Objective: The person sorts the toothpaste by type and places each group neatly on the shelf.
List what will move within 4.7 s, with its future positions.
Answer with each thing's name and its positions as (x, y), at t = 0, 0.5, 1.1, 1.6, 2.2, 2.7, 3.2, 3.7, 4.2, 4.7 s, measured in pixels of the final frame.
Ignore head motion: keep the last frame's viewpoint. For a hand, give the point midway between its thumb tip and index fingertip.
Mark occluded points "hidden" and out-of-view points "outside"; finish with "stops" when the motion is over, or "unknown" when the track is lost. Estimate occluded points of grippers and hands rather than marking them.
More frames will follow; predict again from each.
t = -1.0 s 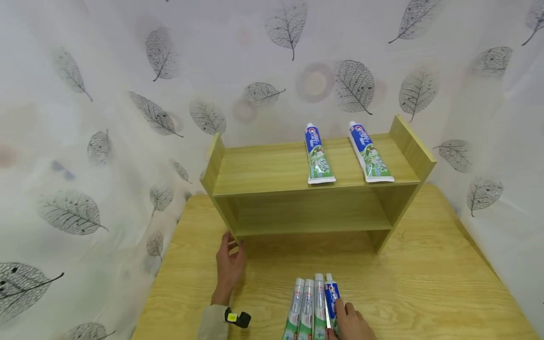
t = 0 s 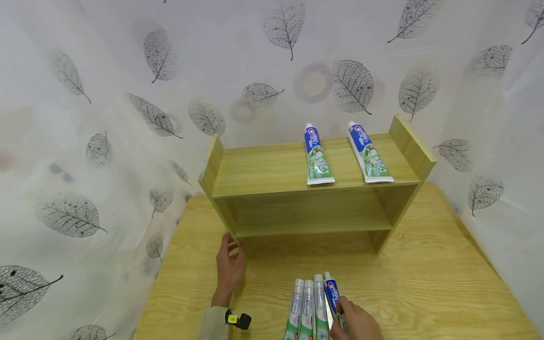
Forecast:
blue and green toothpaste tube: (335, 304) (334, 298) (332, 281) (329, 267) (316, 249) (308, 234) (295, 197) (276, 175) (267, 167) (263, 162)
right hand: (336, 317) (335, 314) (334, 295) (329, 282) (317, 266) (310, 247) (292, 203) (272, 180) (263, 170) (255, 166)

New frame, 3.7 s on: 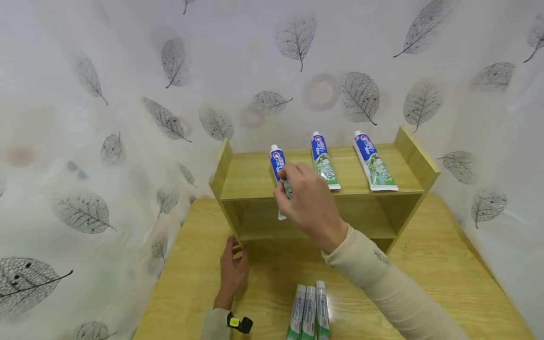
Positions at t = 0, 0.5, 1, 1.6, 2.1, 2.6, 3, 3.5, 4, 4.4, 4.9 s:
blue and green toothpaste tube: (283, 179) (275, 172) (271, 167) stops
right hand: (280, 184) (271, 174) (263, 170) (262, 171) (262, 184) (279, 219) (294, 238) (300, 260) (309, 287) (317, 303) (318, 322)

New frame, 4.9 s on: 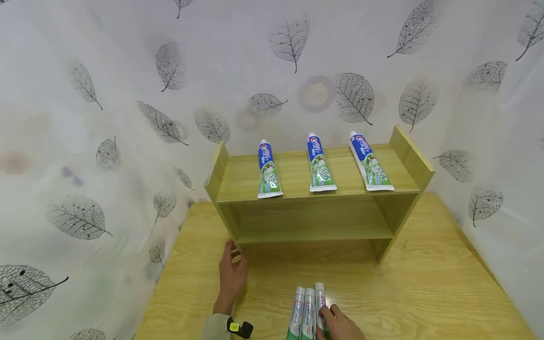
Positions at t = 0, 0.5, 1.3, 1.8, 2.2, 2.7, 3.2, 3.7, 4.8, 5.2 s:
silver and green toothpaste tube: (321, 316) (321, 317) (321, 317) (321, 317) (324, 311) (333, 303) (345, 282) (350, 266) (364, 219) (367, 216)

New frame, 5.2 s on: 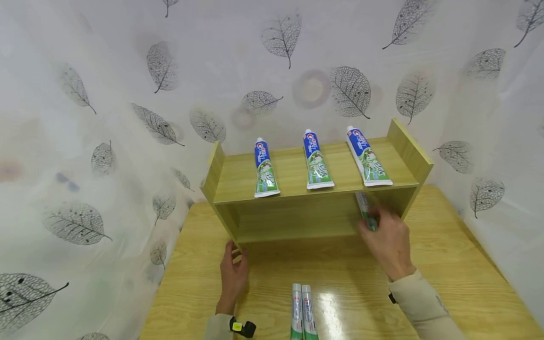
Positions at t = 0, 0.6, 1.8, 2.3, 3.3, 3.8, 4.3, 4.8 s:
right hand: (366, 219) (364, 215) (365, 232) (343, 271) (311, 320) (305, 324) (305, 326) (306, 331)

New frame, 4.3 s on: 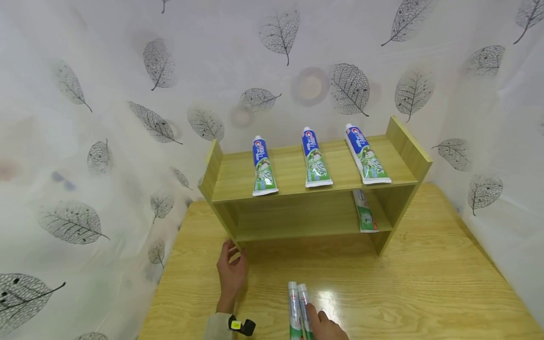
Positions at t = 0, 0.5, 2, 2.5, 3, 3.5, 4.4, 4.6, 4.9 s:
silver and green toothpaste tube: (306, 315) (306, 315) (322, 277) (326, 268) (334, 243) (330, 220) (321, 210) stops
right hand: (304, 324) (304, 329) (325, 293) (328, 282) (337, 254) (331, 231) (318, 219) stops

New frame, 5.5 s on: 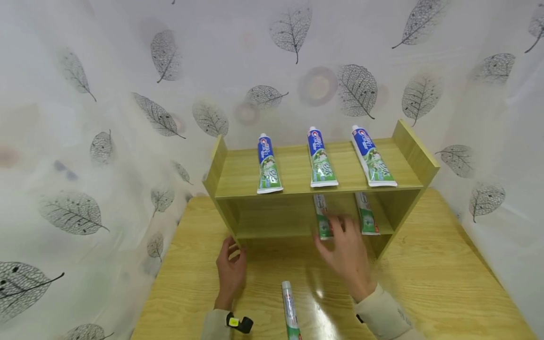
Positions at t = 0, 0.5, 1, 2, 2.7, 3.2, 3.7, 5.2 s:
silver and green toothpaste tube: (291, 314) (291, 314) (291, 314) (291, 314) (291, 314) (290, 314) hidden (298, 279)
right hand: (320, 227) (310, 258) (301, 279) (297, 303) (294, 322) (288, 331) unknown

